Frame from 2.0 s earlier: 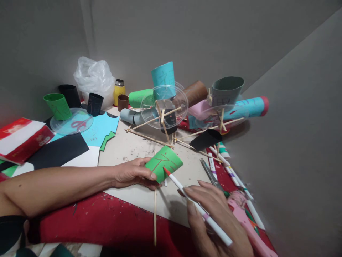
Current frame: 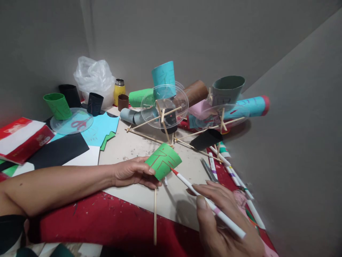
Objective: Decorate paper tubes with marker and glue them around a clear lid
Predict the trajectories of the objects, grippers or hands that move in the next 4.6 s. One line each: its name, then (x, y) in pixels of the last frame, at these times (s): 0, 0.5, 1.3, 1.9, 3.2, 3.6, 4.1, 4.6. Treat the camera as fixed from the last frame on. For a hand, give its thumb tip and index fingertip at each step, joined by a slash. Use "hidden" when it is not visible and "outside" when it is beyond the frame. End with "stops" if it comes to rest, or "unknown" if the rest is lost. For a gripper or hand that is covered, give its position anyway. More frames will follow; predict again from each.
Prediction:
white marker with red tip: (208, 203) (208, 202) (201, 208) (198, 211) (201, 210) (199, 212) (202, 210) (201, 210)
right hand: (199, 198)/(195, 191) (198, 196)/(193, 190) (191, 203)/(186, 198) (190, 206)/(183, 198) (193, 204)/(187, 199) (193, 206)/(185, 203) (193, 205)/(187, 199) (193, 205)/(187, 199)

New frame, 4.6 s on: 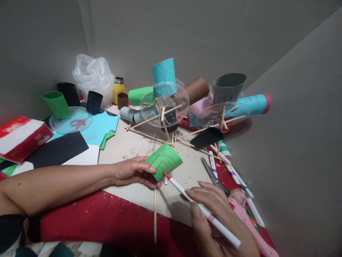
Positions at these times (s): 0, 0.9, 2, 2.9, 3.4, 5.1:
green paper tube: (164, 162) (164, 161) (166, 164) (167, 176) (165, 175) (162, 164)
white marker with red tip: (202, 209) (194, 211) (212, 181) (195, 191) (195, 184) hidden
left hand: (158, 172)/(164, 172) (161, 171)/(164, 170) (156, 166)/(163, 176) (170, 205)/(164, 152) (165, 200)/(164, 155) (153, 163)/(165, 174)
right hand: (194, 204)/(188, 199) (188, 206)/(180, 200) (200, 185)/(201, 171) (181, 188)/(184, 179) (183, 186)/(184, 175) unknown

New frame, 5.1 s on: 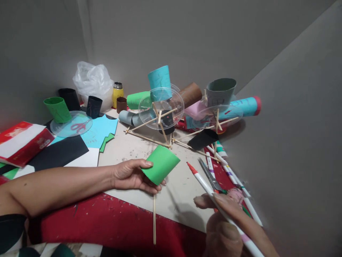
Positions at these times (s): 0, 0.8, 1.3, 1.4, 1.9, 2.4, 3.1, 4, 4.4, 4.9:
green paper tube: (160, 165) (165, 184) (163, 184) (164, 183) (162, 185) (160, 172) stops
white marker with red tip: hidden (200, 197) (194, 194) (197, 191) (194, 190) (201, 211) (192, 207) (193, 208) (193, 207) (190, 208)
left hand: (152, 164)/(163, 175) (157, 198)/(170, 185) (164, 205)/(170, 185) (163, 200)/(169, 184) (162, 207)/(169, 187) (167, 192)/(165, 176) stops

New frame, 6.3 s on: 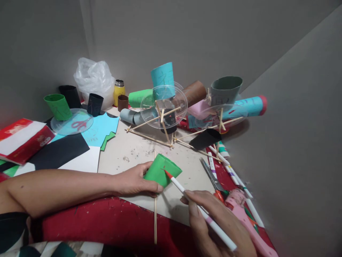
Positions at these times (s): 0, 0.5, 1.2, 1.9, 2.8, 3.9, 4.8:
white marker with red tip: (200, 210) (201, 210) (201, 210) (196, 212) (199, 214) (199, 213) (200, 218)
left hand: (170, 192)/(167, 176) (170, 192)/(167, 176) (169, 192)/(168, 177) (169, 192)/(165, 178) (168, 193)/(164, 178) (168, 201)/(166, 177) (167, 202)/(166, 176)
right hand: (191, 204)/(188, 195) (193, 204)/(189, 195) (193, 204)/(189, 194) (189, 205)/(181, 198) (192, 207)/(186, 201) (192, 205)/(185, 199) (193, 208)/(182, 206)

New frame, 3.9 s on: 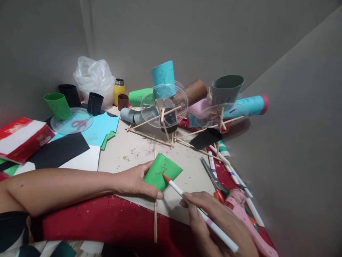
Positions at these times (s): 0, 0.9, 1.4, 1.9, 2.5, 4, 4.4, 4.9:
white marker with red tip: (200, 212) (200, 217) (213, 219) (205, 205) (208, 205) (205, 204) (213, 205) (225, 194)
left hand: (168, 201)/(166, 177) (167, 201)/(166, 176) (167, 198)/(167, 174) (167, 193)/(166, 174) (165, 192)/(165, 175) (162, 191)/(165, 178) (163, 188)/(167, 176) (162, 192)/(166, 179)
right hand: (193, 205)/(185, 198) (193, 207)/(183, 205) (201, 209)/(195, 204) (197, 201)/(193, 192) (198, 199)/(193, 192) (197, 200)/(193, 191) (202, 197)/(198, 190) (212, 192)/(213, 174)

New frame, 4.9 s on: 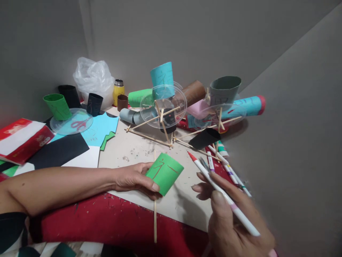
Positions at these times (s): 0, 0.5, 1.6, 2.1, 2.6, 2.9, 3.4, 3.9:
green paper tube: (165, 173) (164, 188) (161, 172) stops
white marker with red tip: (223, 193) (201, 183) (203, 214) (194, 209) (201, 211) (204, 211) (199, 211) (205, 211)
left hand: (161, 192)/(166, 179) (158, 205)/(168, 193) (167, 192)/(167, 173) (167, 193)/(166, 174) (167, 191)/(166, 174) stops
right hand: (211, 191)/(212, 174) (190, 186)/(190, 172) (197, 211)/(189, 198) (189, 206)/(180, 195) (194, 206)/(186, 195) (196, 204)/(189, 194) (193, 207)/(185, 198) (198, 205)/(191, 196)

